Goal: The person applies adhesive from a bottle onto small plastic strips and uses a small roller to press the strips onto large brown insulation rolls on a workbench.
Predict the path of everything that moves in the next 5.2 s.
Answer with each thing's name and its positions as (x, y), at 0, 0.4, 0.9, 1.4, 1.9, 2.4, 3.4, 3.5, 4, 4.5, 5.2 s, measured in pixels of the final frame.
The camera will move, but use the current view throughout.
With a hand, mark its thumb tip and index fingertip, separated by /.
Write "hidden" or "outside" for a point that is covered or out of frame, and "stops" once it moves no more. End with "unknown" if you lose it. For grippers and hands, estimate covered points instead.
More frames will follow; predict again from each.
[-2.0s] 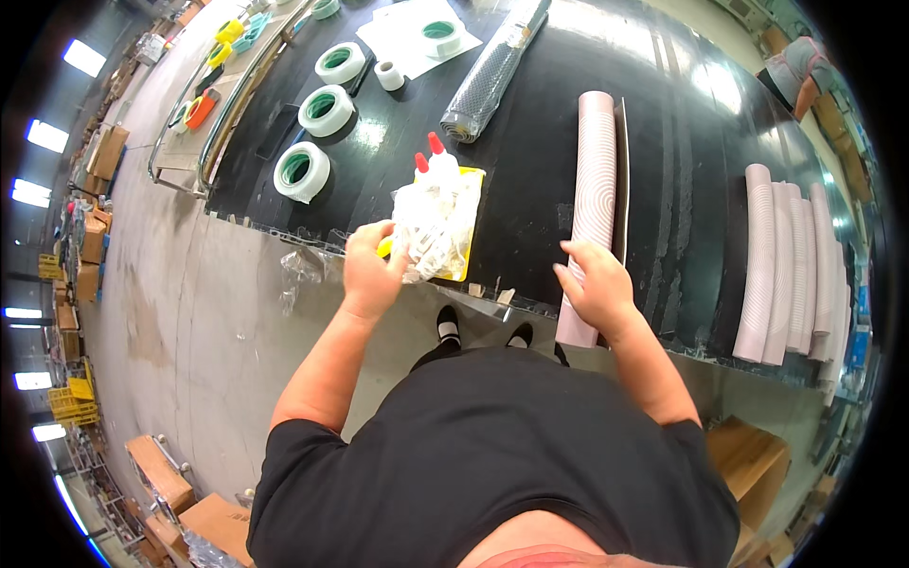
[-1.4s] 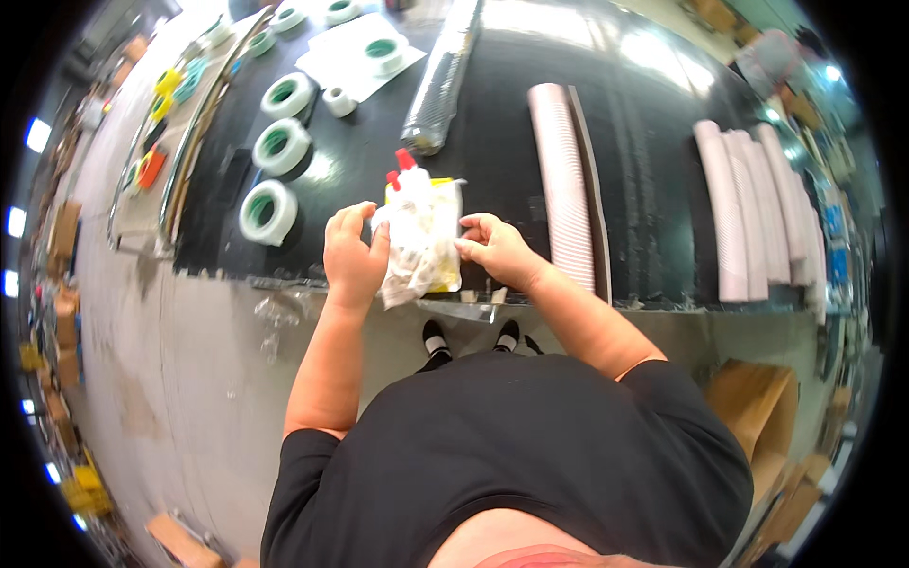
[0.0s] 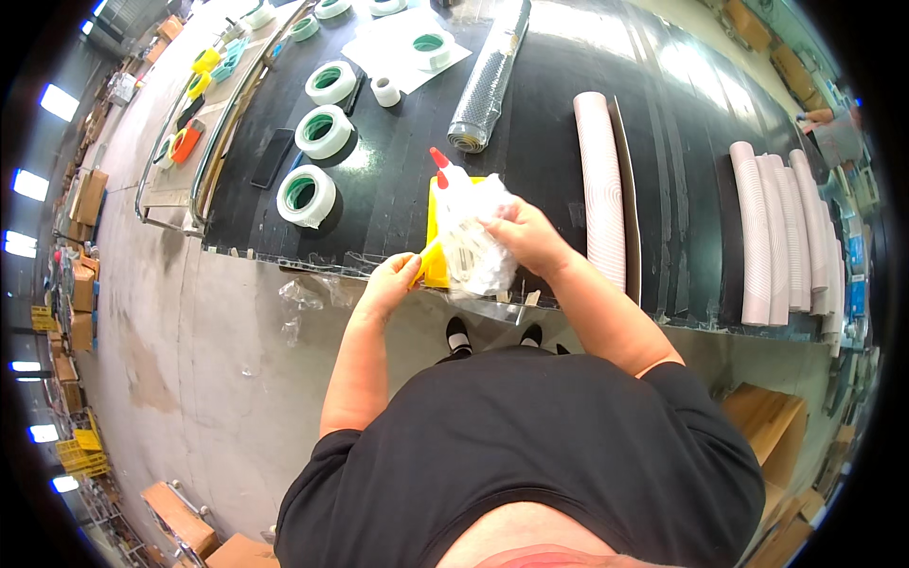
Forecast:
clear plastic bag of white strips: (476, 239) (545, 153) (549, 141) stops
small yellow-handled roller: (425, 260) (435, 255) (444, 250) (482, 248) (517, 262) (518, 269) (653, 241) (652, 218) (655, 253) stops
pink ribbed roll with brown backing: (604, 199) (604, 199) (604, 199) (604, 199) (604, 199) (604, 199) (604, 199) (604, 199) (605, 207) (613, 215) (612, 206)
left hand: (419, 257)/(424, 259) (415, 255)/(401, 236) (440, 285)/(423, 278) (486, 300)/(486, 273) (502, 227)/(493, 204) (509, 246)/(496, 221) (437, 248)/(427, 235) (439, 254)/(430, 236) (440, 244)/(437, 221) (423, 236)/(407, 208) (571, 219)/(575, 183)
right hand: (482, 222)/(473, 212) (535, 130)/(549, 113) (468, 238)/(477, 240) (476, 248)/(482, 235) (531, 290)/(535, 254) (539, 296)/(538, 263) (655, 248)/(675, 234) (644, 217)/(661, 205) (614, 198)/(621, 195) (635, 238)/(635, 224) (583, 130)/(583, 130)

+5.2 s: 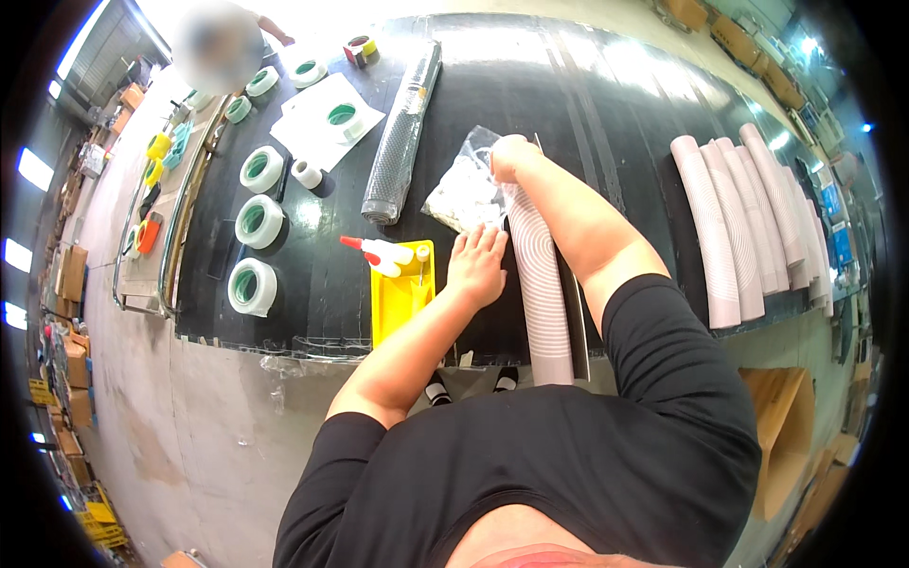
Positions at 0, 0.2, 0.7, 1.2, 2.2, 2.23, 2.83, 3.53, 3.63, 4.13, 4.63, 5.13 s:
white glue bottle: (392, 253) (392, 253) (392, 253) (392, 253) (392, 253) (392, 253) (409, 209) (608, 269) (627, 273) (575, 260) (564, 276) (601, 292)
red bottle cap: (351, 243) (351, 243) (351, 243) (351, 243) (351, 243) (351, 243) (390, 176) (620, 242) (639, 247) (584, 222) (557, 251) (603, 264)
pink ribbed roll with brown backing: (537, 258) (537, 258) (537, 258) (537, 258) (537, 258) (537, 258) (537, 258) (542, 259) (538, 261) (521, 261) (499, 263) (547, 265)
small white plastic strip: hidden hidden hidden (492, 171) (401, 330) (394, 329) (397, 327) hidden hidden hidden hidden (585, 282)
left hand: (500, 271)/(499, 234) (482, 275)/(480, 240) (479, 277)/(476, 242) (486, 245)/(463, 216) (399, 331)/(395, 322) (393, 330)/(388, 320) (394, 325)/(398, 321) (562, 284)/(563, 281) (562, 288)/(560, 286) (554, 315)/(553, 315) (526, 305)/(528, 300) (581, 281)/(590, 276)
right hand: (504, 174)/(506, 173) (500, 179)/(500, 175) (497, 182)/(496, 178) (490, 175)/(483, 163) (427, 252)/(419, 230) (418, 253)/(410, 230) (412, 231)/(415, 214) (596, 285)/(598, 265) (610, 284)/(614, 267) (576, 266)/(562, 257) (557, 284)/(571, 268) (593, 308)/(598, 289)

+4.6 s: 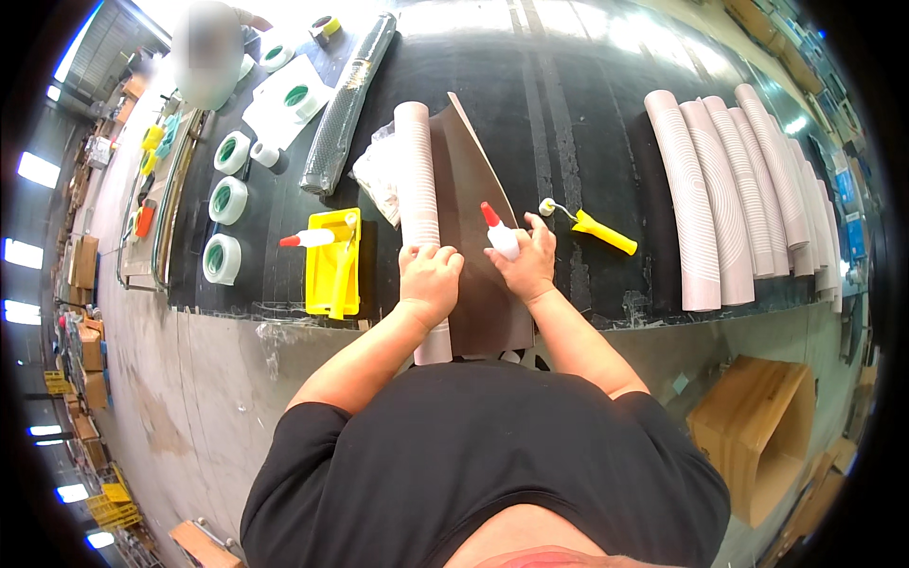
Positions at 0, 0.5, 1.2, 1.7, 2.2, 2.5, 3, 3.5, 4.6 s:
white glue bottle: (504, 241) (551, 260) (564, 290) (563, 270) (534, 257) (554, 251) (570, 210) (578, 214) (573, 231)
red bottle cap: (490, 214) (547, 229) (560, 254) (497, 197) (420, 239) (418, 246) (418, 246) (418, 246) hidden
pink ribbed roll with brown backing: (423, 227) (475, 229) (475, 229) (475, 229) (475, 229) (475, 229) (464, 225) (471, 224) (455, 225)
left hand: (453, 270)/(456, 266) (516, 246)/(528, 241) (563, 237)/(566, 255) (492, 176)/(507, 189) (429, 242)/(423, 238) (426, 252)/(408, 235) (502, 281)/(502, 274) (522, 291)/(528, 246) (520, 209)/(538, 194)
right hand: (493, 250)/(508, 232) (533, 276)/(543, 256) (564, 294)/(538, 273) (548, 277)/(554, 245) (530, 266)/(534, 240) (560, 252)/(556, 238) (586, 214)/(572, 204) (596, 220)/(572, 199) (594, 236)/(581, 223)

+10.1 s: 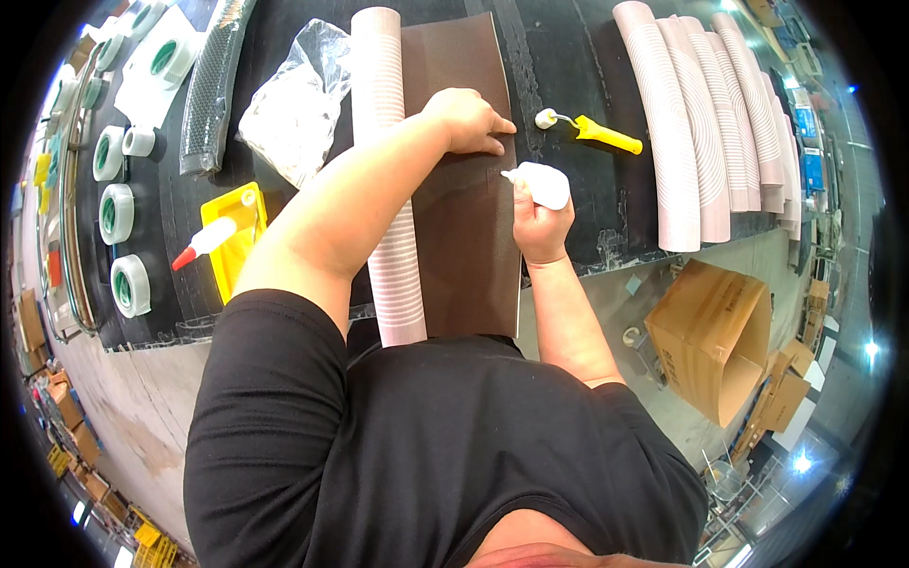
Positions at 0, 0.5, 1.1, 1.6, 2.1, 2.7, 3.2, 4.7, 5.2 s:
white glue bottle: (541, 185) (540, 196) (540, 190) (539, 204) (536, 207) (535, 207) (544, 208) (595, 176) (573, 161)
right hand: (516, 182)/(524, 174) (514, 194)/(523, 186) (513, 189)/(528, 178) (514, 202)/(528, 191) (510, 207)/(521, 197) (508, 206)/(520, 195) (517, 205)/(527, 195) (606, 174)/(588, 162) (558, 167)/(573, 152)

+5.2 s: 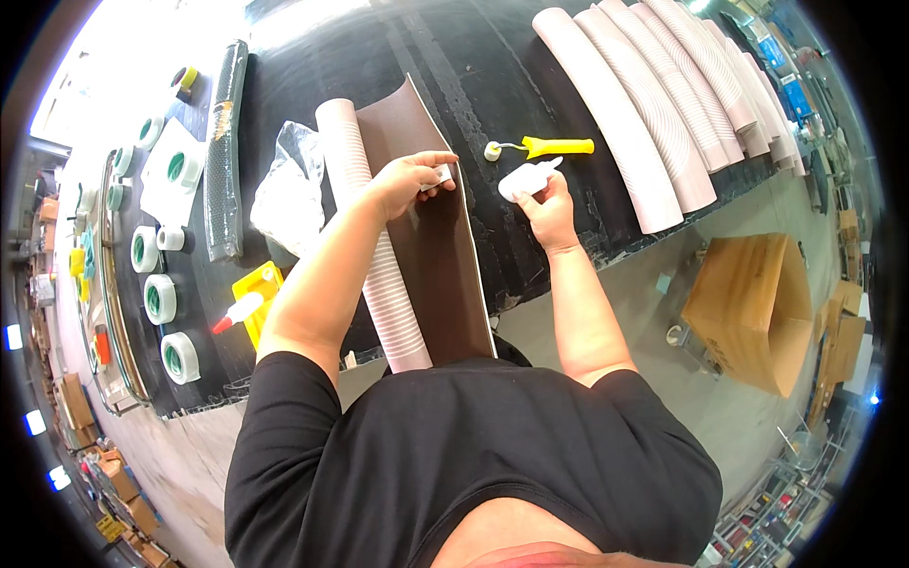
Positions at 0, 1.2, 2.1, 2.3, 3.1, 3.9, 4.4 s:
small white plastic strip: (439, 176) (448, 242) (458, 226) stops
left hand: (436, 184)/(456, 164) (450, 245)/(451, 236) (448, 220)/(460, 200) (451, 215)/(458, 198) (455, 215)/(460, 200) (451, 201)/(461, 194) (449, 211)/(458, 206)
right hand: (518, 190)/(529, 173) (468, 258)/(477, 241) (471, 258)/(478, 252) (470, 261)/(464, 247) (469, 255)/(464, 237) (469, 253)/(464, 237) (469, 253)/(470, 230)

